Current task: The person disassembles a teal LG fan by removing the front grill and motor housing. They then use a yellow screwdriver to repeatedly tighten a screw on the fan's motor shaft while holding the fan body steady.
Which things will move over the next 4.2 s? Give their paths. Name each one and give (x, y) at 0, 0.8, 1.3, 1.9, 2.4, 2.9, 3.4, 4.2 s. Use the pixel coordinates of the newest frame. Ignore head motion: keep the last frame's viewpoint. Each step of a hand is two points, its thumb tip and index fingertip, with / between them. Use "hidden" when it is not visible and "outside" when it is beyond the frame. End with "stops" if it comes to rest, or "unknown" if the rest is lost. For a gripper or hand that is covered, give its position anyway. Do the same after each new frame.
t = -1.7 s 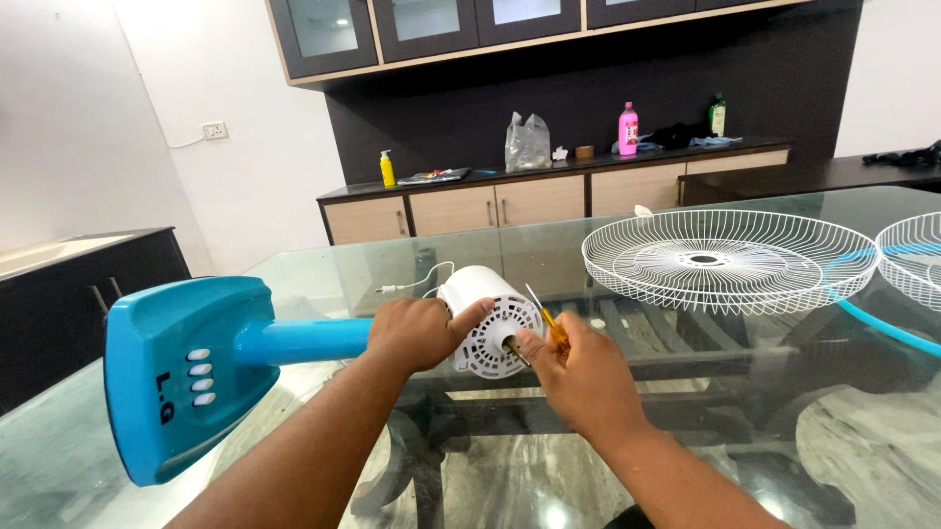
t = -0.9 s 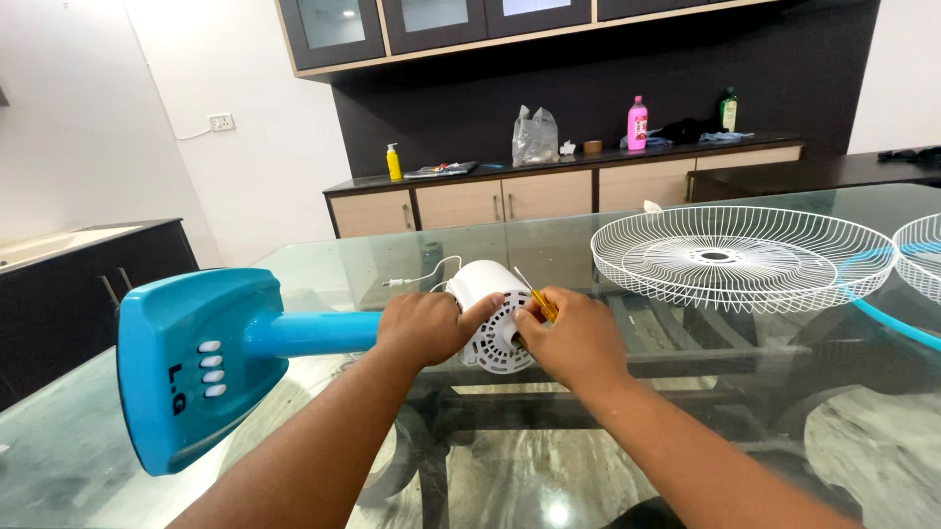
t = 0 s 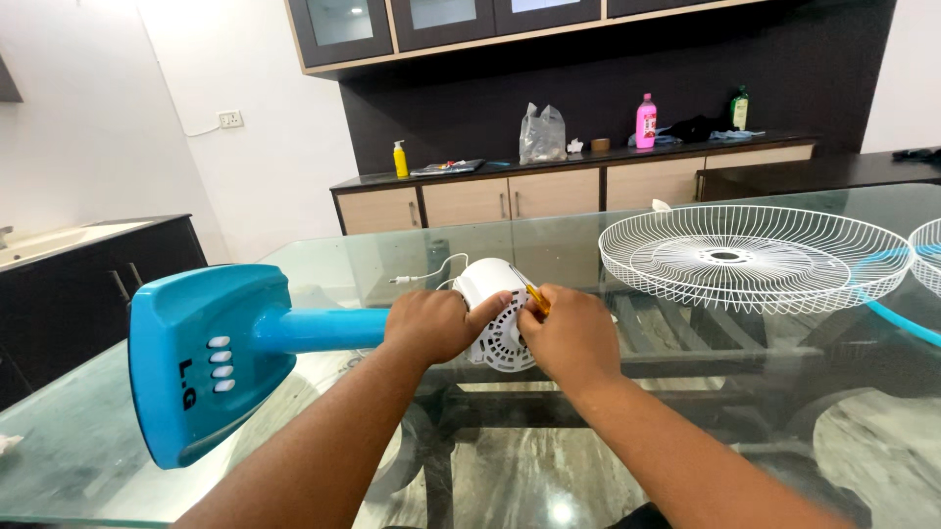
yellow screwdriver: (538, 298) (542, 303) (543, 304) (539, 305) (597, 293) (539, 357) (478, 421) (561, 392)
right hand: (522, 310)/(537, 313) (519, 316)/(537, 325) (522, 313)/(537, 326) (519, 310)/(533, 315) (576, 295)/(578, 308) (514, 371)/(543, 398) (471, 446)/(475, 434) (557, 417)/(563, 410)

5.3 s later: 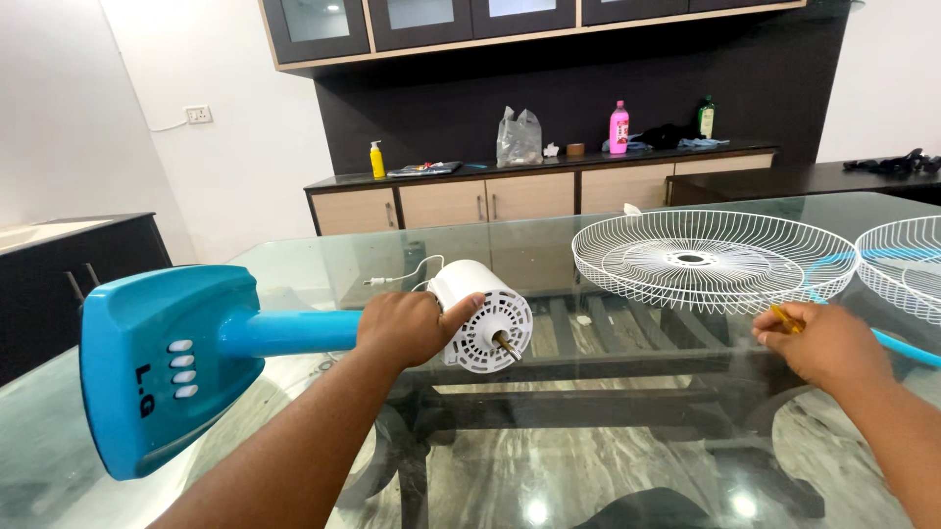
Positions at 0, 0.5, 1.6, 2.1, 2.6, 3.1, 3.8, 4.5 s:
yellow screwdriver: (784, 317) (787, 318) (699, 294) (510, 338) (513, 349) stops
right hand: (763, 341)/(765, 330) (763, 343)/(767, 332) (719, 296)/(684, 298) (494, 344)/(502, 330) (510, 361)/(518, 345) (500, 364)/(507, 345) stops

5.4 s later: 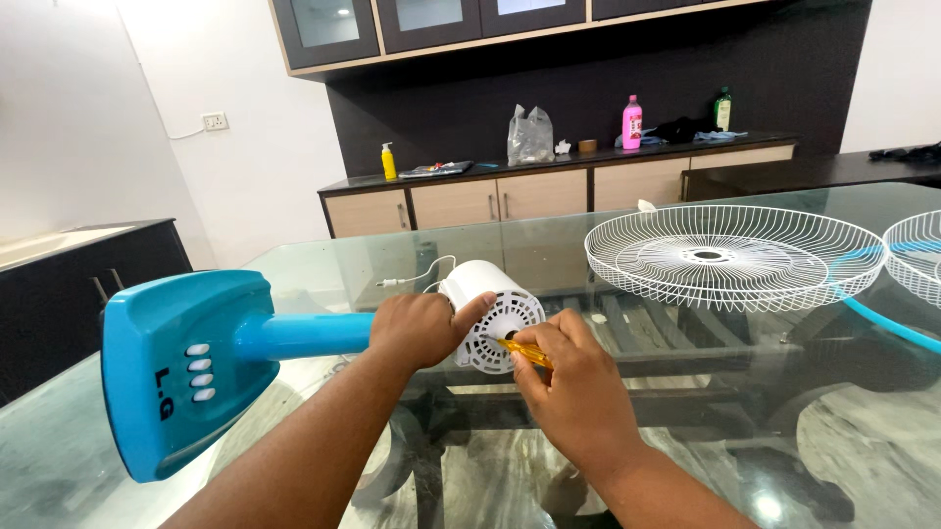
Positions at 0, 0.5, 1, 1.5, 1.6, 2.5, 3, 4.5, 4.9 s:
right hand: (516, 359)/(519, 346) (518, 359)/(522, 346) (515, 361)/(519, 348) (521, 347)/(537, 359) (517, 349)/(535, 359) (515, 348)/(529, 354) (511, 355)/(522, 349) (523, 346)/(533, 346) (512, 355)/(518, 350)

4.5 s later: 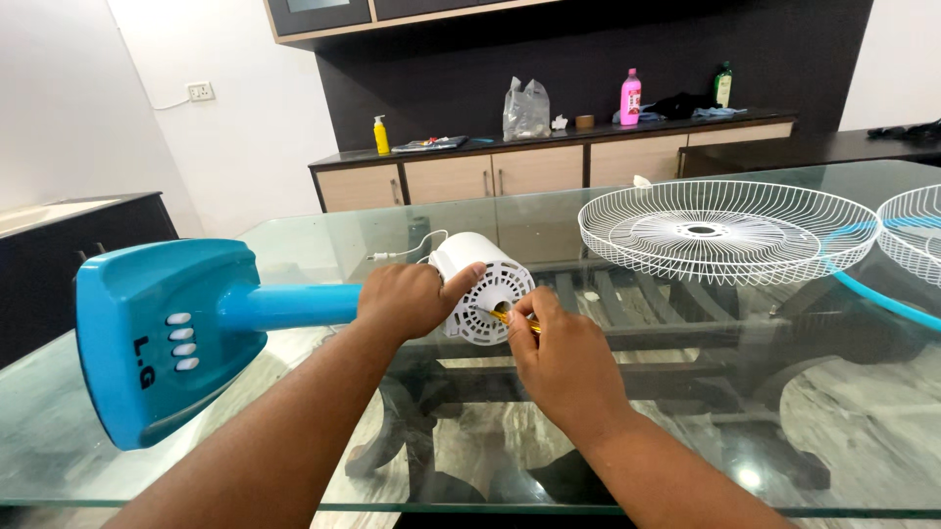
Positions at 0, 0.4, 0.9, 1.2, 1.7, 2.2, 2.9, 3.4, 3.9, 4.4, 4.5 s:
right hand: (512, 315)/(522, 316) (500, 323)/(507, 319) (508, 318)/(519, 319) (499, 325)/(505, 313) (504, 334)/(502, 321) (507, 317)/(519, 318) (497, 324)/(509, 321) (503, 314)/(518, 320) stops

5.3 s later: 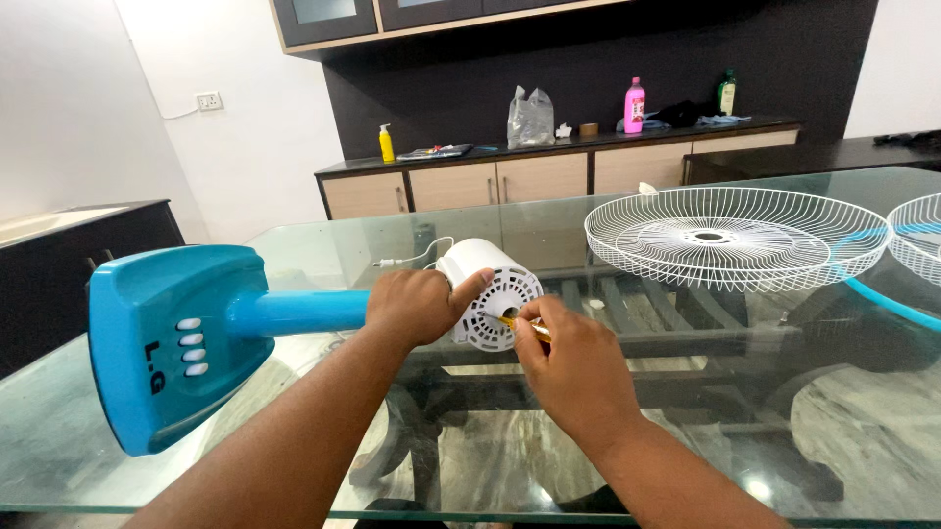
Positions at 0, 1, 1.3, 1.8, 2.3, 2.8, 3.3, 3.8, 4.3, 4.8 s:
right hand: (518, 322)/(527, 324) (521, 332)/(515, 324) (515, 321)/(525, 328) (512, 344)/(510, 327) (519, 328)/(527, 323) (517, 324)/(526, 325) (509, 333)/(513, 322) (514, 338)/(514, 323) (518, 340)/(512, 329) (514, 325)/(518, 321)

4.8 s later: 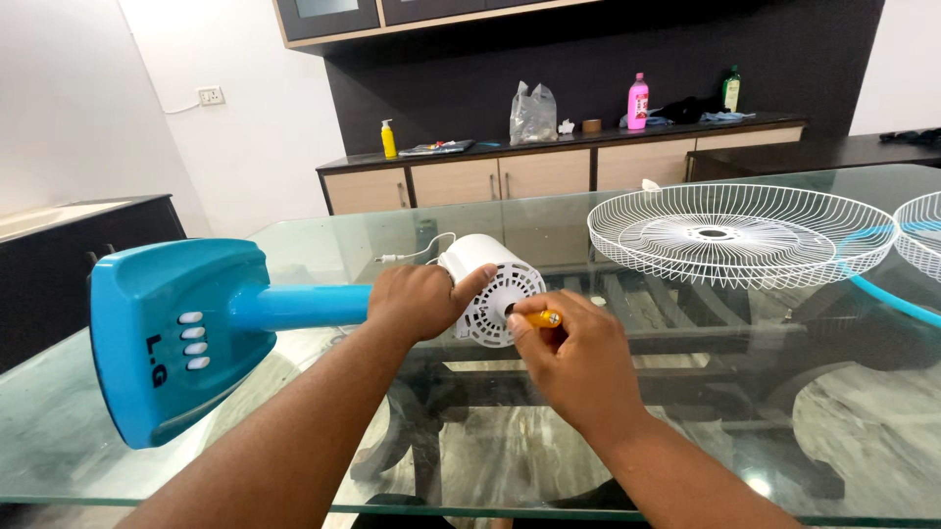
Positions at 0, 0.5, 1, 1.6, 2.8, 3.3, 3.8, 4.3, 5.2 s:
yellow screwdriver: (538, 319) (512, 317) (491, 299) (482, 306) (482, 300) (487, 302) (497, 304) (554, 285) (878, 311)
left hand: (487, 271)/(438, 310) (484, 270)/(437, 315) (484, 271)/(436, 312) (485, 269)/(437, 310) (486, 271)/(438, 309) (485, 269)/(437, 310) (485, 270)/(439, 309) (487, 267)/(438, 315) (695, 308)/(649, 261)
right hand: (516, 321)/(520, 318) (500, 324)/(506, 313) (482, 314)/(487, 299) (475, 318)/(480, 304) (481, 315)/(493, 297) (483, 317)/(495, 302) (487, 318)/(498, 297) (534, 299)/(549, 291) (838, 336)/(849, 334)

